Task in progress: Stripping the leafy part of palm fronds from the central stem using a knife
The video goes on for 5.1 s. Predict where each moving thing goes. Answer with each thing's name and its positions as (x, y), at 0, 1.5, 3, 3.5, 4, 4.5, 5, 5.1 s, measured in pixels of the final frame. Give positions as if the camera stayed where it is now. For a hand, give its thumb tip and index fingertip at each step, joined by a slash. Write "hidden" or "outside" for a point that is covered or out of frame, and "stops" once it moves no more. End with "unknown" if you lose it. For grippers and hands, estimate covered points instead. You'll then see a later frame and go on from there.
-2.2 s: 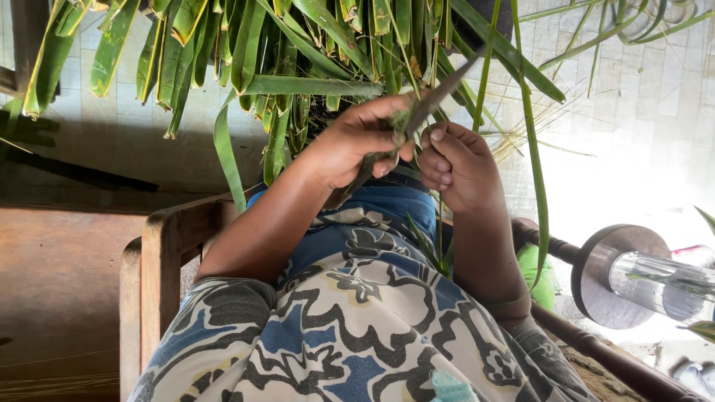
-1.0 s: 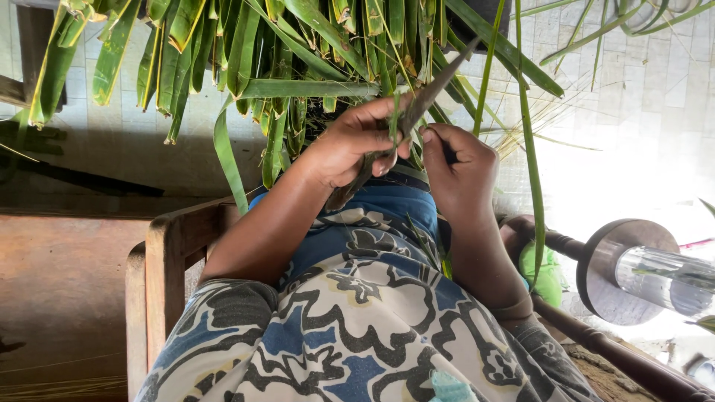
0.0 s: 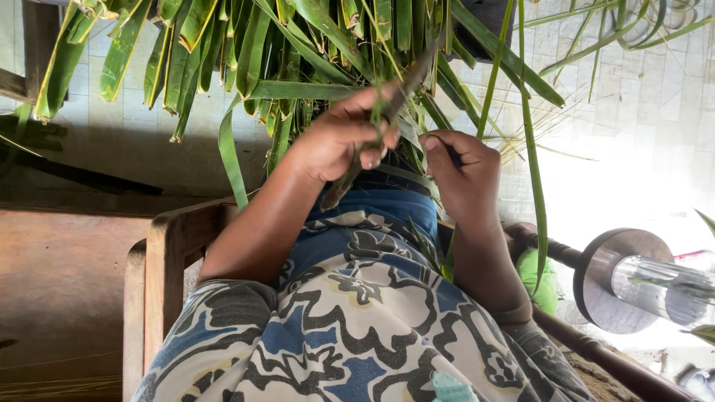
knife with long pointed blade: (389, 112) (328, 87) (408, 123) (397, 115) (391, 113) (384, 106) (383, 97) (398, 120)
thin palm leaf stem: (411, 103) (432, 107) (419, 116) (411, 112) stops
left hand: (381, 127)/(400, 82) (330, 74)/(320, 42) (402, 139)/(418, 100) (389, 130)/(404, 88) (383, 129)/(401, 86) (379, 119)/(392, 78) (378, 117)/(390, 77) (391, 134)/(412, 95)
right hand: (431, 138)/(422, 137) (446, 133)/(430, 138) (434, 140)/(428, 133) (433, 140)/(430, 130) (432, 141)/(430, 129) (433, 141)/(431, 129) (431, 142)/(428, 129) (433, 136)/(426, 130)

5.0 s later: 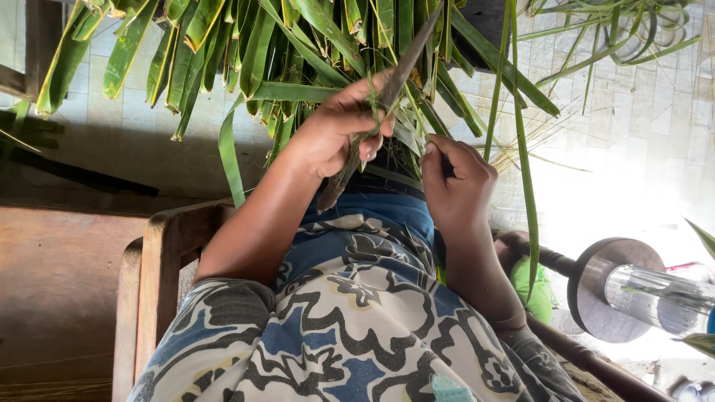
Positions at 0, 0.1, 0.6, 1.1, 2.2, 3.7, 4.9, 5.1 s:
knife with long pointed blade: (385, 103) (400, 126) (416, 144) (417, 150) (383, 106) (399, 107) (375, 102) (369, 104)
thin palm leaf stem: (417, 114) (416, 116) (429, 115) (432, 118) (417, 115) (418, 114) (419, 115) (432, 113)
left hand: (381, 122)/(393, 83) (393, 139)/(414, 101) (411, 157)/(432, 117) (409, 163)/(431, 123) (382, 121)/(392, 76) (393, 123)/(402, 88) (376, 110)/(383, 75) (370, 108)/(376, 73)
right hand: (432, 148)/(429, 135) (434, 142)/(428, 136) (444, 132)/(437, 122) (443, 135)/(432, 139) (429, 144)/(431, 127) (431, 139)/(430, 126) (435, 140)/(433, 129) (444, 134)/(441, 122)

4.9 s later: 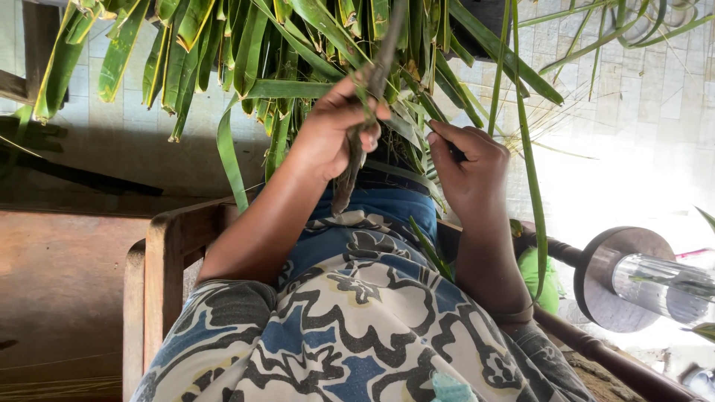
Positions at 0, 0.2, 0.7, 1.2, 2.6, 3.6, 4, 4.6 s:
knife with long pointed blade: (372, 95) (365, 97) (387, 109) (419, 142) (376, 95) (414, 134) (401, 112) (395, 110)
thin palm leaf stem: (417, 107) (430, 105) (419, 114) (431, 113) (407, 113) (419, 107) stops
left hand: (373, 103)/(380, 66) (366, 101)/(372, 65) (386, 123)/(398, 82) (415, 156)/(433, 114) (377, 107)/(384, 69) (410, 146)/(424, 106) (396, 127)/(407, 84) (390, 124)/(402, 91)
right hand: (433, 133)/(431, 121) (443, 127)/(439, 114) (432, 132)/(431, 125) (443, 126)/(432, 133) (422, 142)/(421, 126) (432, 135)/(428, 125) stops

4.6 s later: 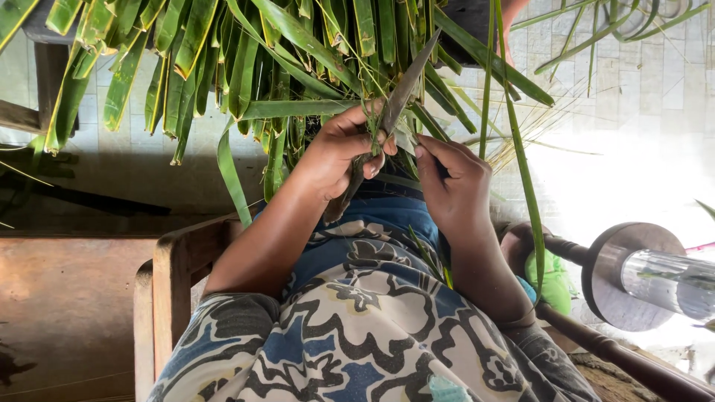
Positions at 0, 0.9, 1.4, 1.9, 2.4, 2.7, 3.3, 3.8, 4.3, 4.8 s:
knife with long pointed blade: (385, 123) (407, 157) (392, 135) (372, 118) (397, 146) (406, 140) (384, 109) (397, 120) (391, 115) (393, 116)
left hand: (382, 137)/(391, 104) (400, 173)/(419, 127) (386, 151)/(400, 112) (364, 135)/(375, 92) (389, 159)/(404, 112) (397, 157)/(408, 111) (378, 128)/(387, 85) (388, 140)/(401, 98) (381, 138)/(393, 91) (380, 139)/(391, 95)
right hand: (420, 147)/(418, 133) (426, 148)/(424, 146) (423, 146)/(423, 142) (421, 149)/(420, 143) (420, 151)/(419, 143) (424, 148)/(425, 140) (426, 146)/(427, 140) (428, 146)/(429, 139) (426, 147)/(425, 139) (433, 158)/(423, 140)

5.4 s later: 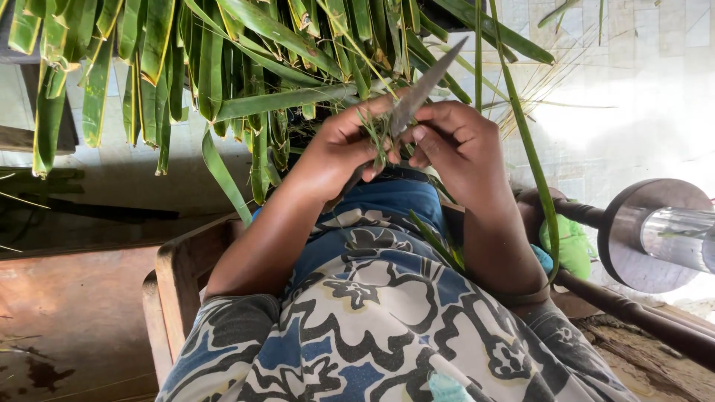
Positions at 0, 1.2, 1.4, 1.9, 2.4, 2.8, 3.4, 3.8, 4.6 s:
knife with long pointed blade: (397, 123) (398, 125) (413, 132) (412, 131) (410, 132) (409, 130) (409, 134) (400, 118) (393, 115)
thin palm leaf stem: (392, 94) (396, 90) (407, 99) (407, 101) (406, 100) (406, 100) (412, 103) (406, 95) (407, 100)
left hand: (387, 143)/(397, 96) (395, 141)/(402, 85) (408, 148)/(420, 92) (408, 149)/(421, 92) (407, 146)/(421, 91) (406, 145)/(417, 93) (403, 149)/(419, 101) (389, 140)/(407, 85) (387, 136)/(402, 89)
right hand: (417, 131)/(414, 115) (427, 121)/(418, 110) (426, 118)/(415, 112) (424, 116)/(413, 109) (426, 116)/(412, 104) (417, 118)/(407, 132) (426, 125)/(416, 141) (418, 132)/(402, 122) (415, 134)/(402, 111)

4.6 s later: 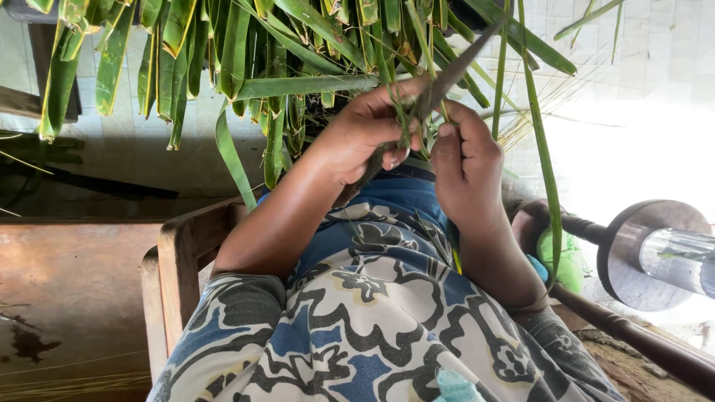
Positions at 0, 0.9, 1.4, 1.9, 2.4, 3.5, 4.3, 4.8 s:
knife with long pointed blade: (420, 109) (429, 119) (430, 118) (411, 103) (415, 103) (381, 77) (394, 87) (364, 73)
thin palm leaf stem: (438, 95) (439, 87) (439, 87) (434, 98) (435, 100) (428, 96) (425, 104) (416, 99)
left hand: (412, 130)/(432, 84) (415, 138)/(436, 90) (416, 139)/(435, 89) (403, 120)/(423, 66) (409, 122)/(425, 74) (381, 89)/(384, 30) (384, 107)/(408, 47) (364, 81)/(375, 31)
right hand: (444, 130)/(432, 106) (459, 126)/(441, 108) (455, 126)/(440, 106) (441, 131)/(429, 110) (443, 129)/(430, 112) (444, 135)/(426, 113) (438, 138)/(420, 120) (433, 133)/(414, 124)

